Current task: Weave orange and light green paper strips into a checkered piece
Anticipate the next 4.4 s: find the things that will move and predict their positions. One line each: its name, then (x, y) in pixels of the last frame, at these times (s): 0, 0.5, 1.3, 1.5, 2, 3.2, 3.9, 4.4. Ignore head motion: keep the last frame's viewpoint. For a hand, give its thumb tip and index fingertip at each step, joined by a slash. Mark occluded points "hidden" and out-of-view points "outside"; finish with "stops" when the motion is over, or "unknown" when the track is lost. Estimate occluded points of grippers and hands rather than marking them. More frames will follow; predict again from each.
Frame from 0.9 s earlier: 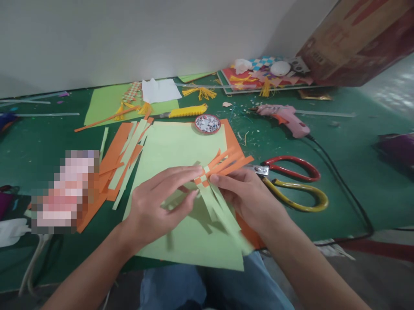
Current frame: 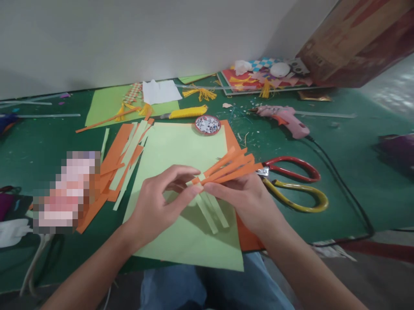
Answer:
orange and light green woven paper strips: (206, 183) (204, 185) (204, 186) (204, 186) (202, 187) (209, 182) (208, 179) (200, 189)
left hand: (198, 185)/(197, 182) (195, 190)/(199, 181) (195, 185)/(194, 194) (196, 186)/(196, 197) (195, 185)/(193, 195) (199, 196)/(207, 182) (196, 184)/(197, 198) (195, 183)/(182, 208)
right hand: (201, 183)/(198, 179) (200, 187)/(196, 187) (199, 187)/(201, 193) (199, 187)/(201, 195) (201, 184)/(222, 202) (208, 178)/(215, 186) (206, 182)/(202, 187) (229, 172)/(220, 159)

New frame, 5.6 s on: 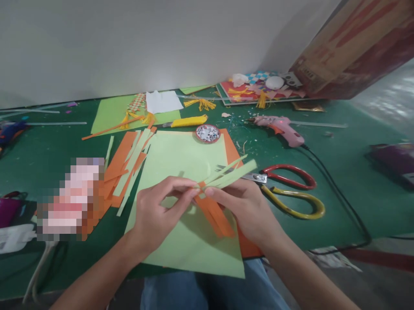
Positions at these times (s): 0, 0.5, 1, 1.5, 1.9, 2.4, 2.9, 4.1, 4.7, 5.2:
orange and light green woven paper strips: (206, 192) (208, 193) (209, 193) (210, 192) (208, 194) (204, 187) (207, 184) (209, 184) (207, 184) (206, 186)
left hand: (196, 191)/(197, 190) (197, 192)/(201, 193) (199, 194)/(198, 185) (198, 194)/(201, 190) (198, 190)/(200, 194) (193, 182)/(193, 194) (195, 194)/(199, 175) (197, 195)/(211, 184) (199, 195)/(198, 171) (198, 191)/(198, 174)
right hand: (203, 188)/(198, 190) (202, 186)/(205, 195) (204, 184)/(204, 188) (205, 182)/(215, 195) (203, 185)/(203, 186) (203, 183)/(213, 199) (210, 178)/(222, 195) (210, 178)/(222, 194) (210, 179)/(217, 193) (203, 185)/(215, 201)

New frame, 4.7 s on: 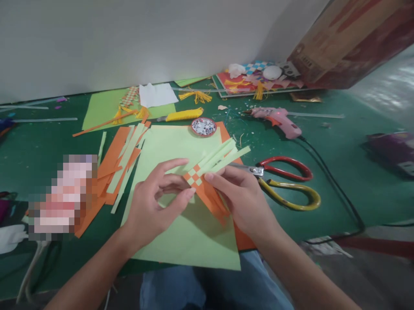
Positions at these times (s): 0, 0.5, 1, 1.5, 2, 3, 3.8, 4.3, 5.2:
orange and light green woven paper strips: (201, 179) (199, 180) (198, 182) (196, 183) (196, 183) (194, 185) (197, 188) (183, 194) (189, 202)
left hand: (192, 190)/(191, 165) (191, 186)/(191, 169) (186, 182)/(190, 175) (184, 182)/(190, 172) (186, 183)/(187, 166) (185, 182)/(188, 167) (191, 196)/(192, 175) (138, 218)/(145, 210) (176, 147)/(179, 150)
right hand: (203, 173)/(211, 188) (196, 180)/(209, 196) (196, 182)/(203, 195) (197, 182)/(202, 195) (196, 183)/(201, 195) (191, 189)/(200, 204) (194, 193)/(208, 207) (181, 204)/(204, 198) (233, 131)/(233, 157)

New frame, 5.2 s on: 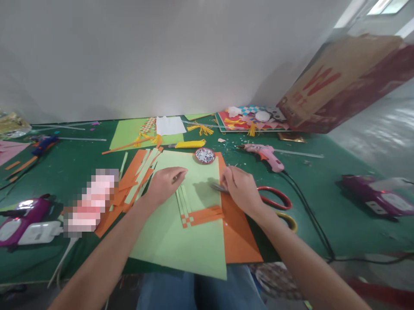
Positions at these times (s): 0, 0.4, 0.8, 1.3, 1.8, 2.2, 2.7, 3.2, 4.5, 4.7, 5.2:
left hand: (186, 172)/(188, 174) (181, 175)/(184, 176) (180, 177)/(182, 177) (181, 177)/(182, 177) (184, 179)/(186, 179) (183, 180)/(186, 180) (177, 204)/(179, 206) (182, 225)/(188, 223) stops
right hand: (227, 166)/(228, 184) (225, 163)/(226, 183) (227, 170)/(216, 158) (233, 169)/(222, 171) (230, 171)/(221, 163) (231, 172)/(219, 176) (233, 192)/(223, 180) (211, 218)/(203, 213) (206, 220)/(198, 206) (199, 221)/(192, 207) (198, 220)/(191, 206)

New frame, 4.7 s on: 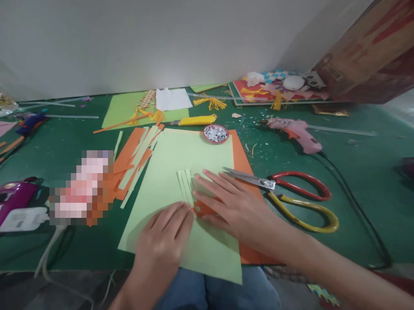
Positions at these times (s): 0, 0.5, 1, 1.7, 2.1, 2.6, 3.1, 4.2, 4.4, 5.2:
orange and light green woven paper strips: (196, 205) (195, 206) (198, 205) (205, 204) (204, 203) (206, 201) stops
scissors with red and yellow handles: (280, 189) (280, 189) (282, 189) (219, 157) (169, 148) (172, 147) stops
left hand: (185, 220)/(194, 213) (184, 221)/(193, 214) (186, 218)/(195, 212) (194, 216)/(202, 209) (191, 217)/(202, 207) (191, 211)/(204, 208) (199, 210)/(205, 208) (202, 210)/(206, 210) (203, 210)/(207, 210) (199, 212)/(207, 206)
right hand: (204, 212)/(195, 195) (202, 211)/(194, 194) (289, 202)/(274, 184) (225, 163)/(217, 140) (179, 152)/(169, 138) (232, 184)/(209, 183) (249, 210)/(241, 204) (262, 199)/(250, 202) (249, 205)/(235, 198) (230, 224)/(214, 188)

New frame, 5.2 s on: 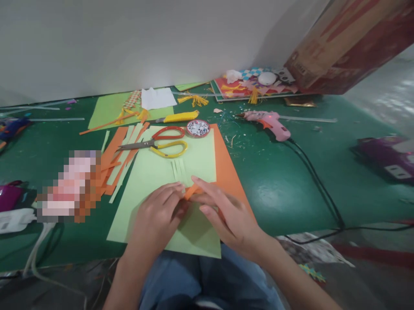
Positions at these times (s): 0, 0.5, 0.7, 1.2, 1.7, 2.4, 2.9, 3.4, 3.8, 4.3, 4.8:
pink hot glue gun: (269, 122) (269, 122) (269, 122) (267, 120) (268, 120) (268, 119) (272, 116) (224, 157) (219, 162) stops
left hand: (180, 200)/(188, 194) (181, 199)/(190, 193) (181, 198)/(187, 194) (186, 200)/(186, 196) (202, 195)/(186, 200) (199, 193)/(187, 200) (188, 192)/(185, 200) (185, 194)/(187, 199) (183, 195)/(187, 199) stops
right hand: (203, 204)/(187, 175) (196, 212)/(181, 182) (211, 196)/(194, 177) (255, 128)/(277, 129) (256, 126)/(278, 124) (257, 126)/(277, 124) (267, 124)/(281, 122) (235, 166)/(242, 162) (225, 171)/(230, 169) stops

